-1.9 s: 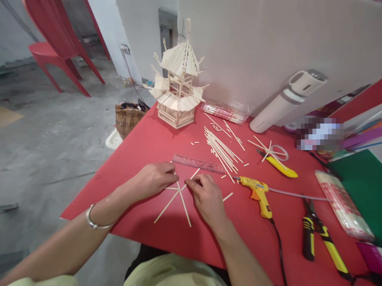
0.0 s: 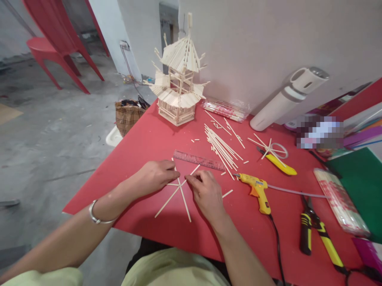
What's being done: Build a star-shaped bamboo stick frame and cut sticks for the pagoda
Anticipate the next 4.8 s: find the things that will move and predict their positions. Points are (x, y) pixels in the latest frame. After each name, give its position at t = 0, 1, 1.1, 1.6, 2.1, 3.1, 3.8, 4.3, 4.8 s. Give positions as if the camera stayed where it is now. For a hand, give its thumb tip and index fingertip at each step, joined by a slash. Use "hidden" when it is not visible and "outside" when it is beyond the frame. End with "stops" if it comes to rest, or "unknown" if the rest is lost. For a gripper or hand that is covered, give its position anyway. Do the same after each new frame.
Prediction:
left hand: (173, 174)/(176, 178) (174, 174)/(177, 177) (174, 174)/(177, 177) (172, 168)/(175, 159) (173, 164)/(175, 155) (174, 163)/(178, 150) (174, 163)/(176, 151) (174, 163)/(178, 154) (174, 163)/(179, 155)

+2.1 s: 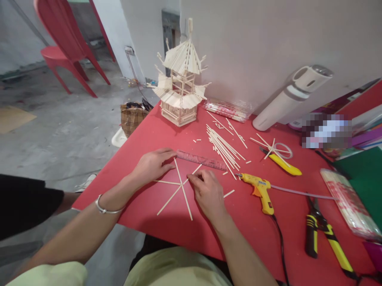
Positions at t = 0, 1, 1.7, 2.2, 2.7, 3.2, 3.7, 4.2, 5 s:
yellow hot glue gun: (260, 186) (260, 186) (260, 186) (260, 186) (260, 186) (260, 186) (258, 184) (257, 183) (228, 181)
left hand: (175, 164)/(177, 155) (176, 162)/(180, 149) (176, 162)/(179, 151) (176, 162)/(180, 154) (177, 162)/(182, 155) (177, 162)/(182, 154) (176, 163)/(181, 154) (177, 163)/(176, 163) (180, 176)/(180, 179)
right hand: (194, 179)/(187, 175) (194, 180)/(187, 176) (195, 179)/(187, 175) (195, 180)/(187, 176) (192, 179)/(187, 176) (190, 179)/(187, 175) (263, 191)/(269, 180) (262, 199)/(264, 192) (215, 193)/(231, 187)

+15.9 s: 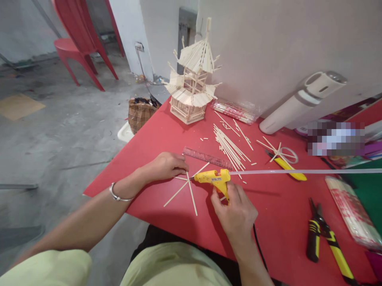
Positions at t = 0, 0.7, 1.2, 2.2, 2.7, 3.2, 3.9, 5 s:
yellow hot glue gun: (217, 179) (221, 179) (241, 192) (243, 180) stops
right hand: (221, 189)/(226, 182) (212, 190)/(227, 181) (241, 206)/(248, 198) (196, 172)/(196, 172) (197, 169)/(197, 173) (195, 171)/(196, 174) stops

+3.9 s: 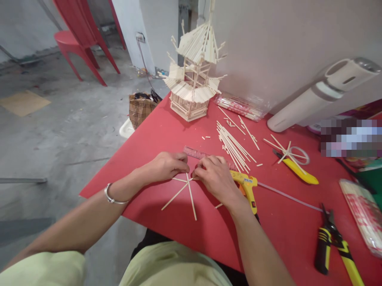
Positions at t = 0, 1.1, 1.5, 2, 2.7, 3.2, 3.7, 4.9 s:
thin bamboo stick: (220, 205) (220, 205) (220, 205) (225, 203) (233, 201) (236, 201) (235, 204) (234, 205)
right hand: (193, 175)/(195, 176) (194, 175)/(195, 178) (195, 174)/(195, 179) (196, 190)/(195, 182) (194, 188)/(191, 178) stops

